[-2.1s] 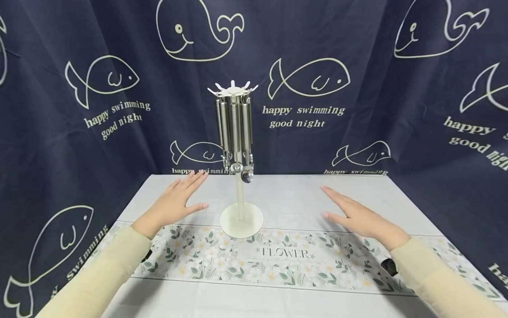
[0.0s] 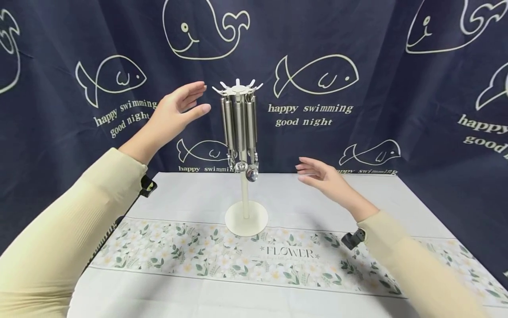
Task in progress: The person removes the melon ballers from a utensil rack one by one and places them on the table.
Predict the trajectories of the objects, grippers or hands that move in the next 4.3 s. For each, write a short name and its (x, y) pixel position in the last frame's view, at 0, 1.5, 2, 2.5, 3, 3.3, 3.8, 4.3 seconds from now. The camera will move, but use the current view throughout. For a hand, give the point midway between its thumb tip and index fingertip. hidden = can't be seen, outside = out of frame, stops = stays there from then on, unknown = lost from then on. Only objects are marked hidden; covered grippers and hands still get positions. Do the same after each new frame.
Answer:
steel melon baller: hidden hidden hidden hidden hidden (256, 112) (264, 112) (281, 121)
left hand: (211, 94) (226, 88) stops
right hand: (304, 168) (262, 133) (256, 135) (255, 133) (255, 129) (257, 124) (266, 124) (283, 131)

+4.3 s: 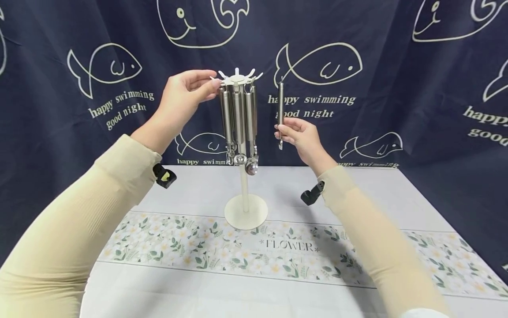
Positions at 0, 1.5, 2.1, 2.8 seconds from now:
steel melon baller: (281, 113) (322, 132) (332, 146) (351, 163)
right hand: (284, 123) (325, 137) (335, 152) (356, 169)

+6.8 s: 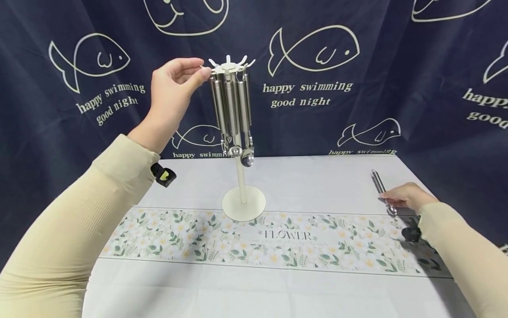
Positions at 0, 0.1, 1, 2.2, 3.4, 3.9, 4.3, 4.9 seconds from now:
right hand: (390, 199) (389, 199) (393, 198) (391, 190) (361, 161) (341, 144) (329, 136) (313, 127)

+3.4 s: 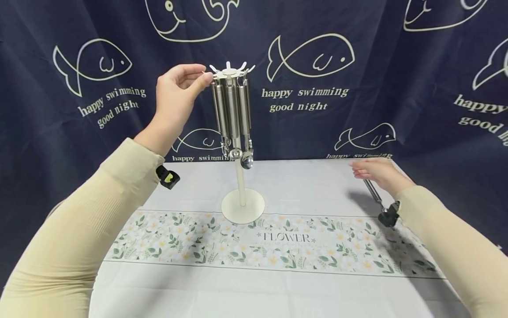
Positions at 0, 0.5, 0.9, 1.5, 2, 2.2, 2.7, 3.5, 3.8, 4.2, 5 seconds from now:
steel melon baller: (248, 117) (248, 117) (248, 117) (248, 117) (248, 117) (248, 117) (248, 117) (248, 117) (249, 115) (251, 112) (259, 104)
right hand: (357, 164) (338, 147) (327, 139) (310, 130) (294, 122) (286, 119) (269, 113) (252, 115) (253, 116) (255, 115) (263, 109)

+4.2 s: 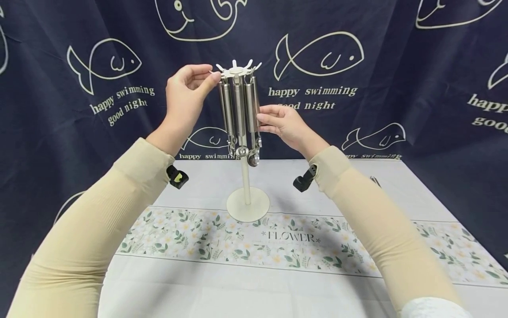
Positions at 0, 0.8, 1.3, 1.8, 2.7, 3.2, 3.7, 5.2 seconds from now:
steel melon baller: (257, 110) (266, 103) (280, 109) (291, 122) (305, 134) (315, 142) (319, 142) (347, 161)
right hand: (261, 114) (269, 108) (283, 115) (296, 124) (309, 134) (320, 140) (323, 142) (351, 159)

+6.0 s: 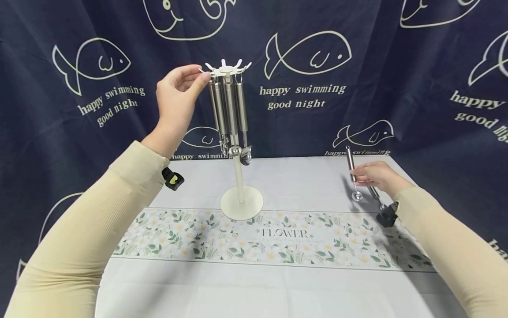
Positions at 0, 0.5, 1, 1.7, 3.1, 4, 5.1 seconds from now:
steel melon baller: (352, 173) (360, 180) (366, 186) (365, 189) (361, 192) stops
right hand: (356, 172) (363, 178) (368, 186) (372, 189) (371, 191) unknown

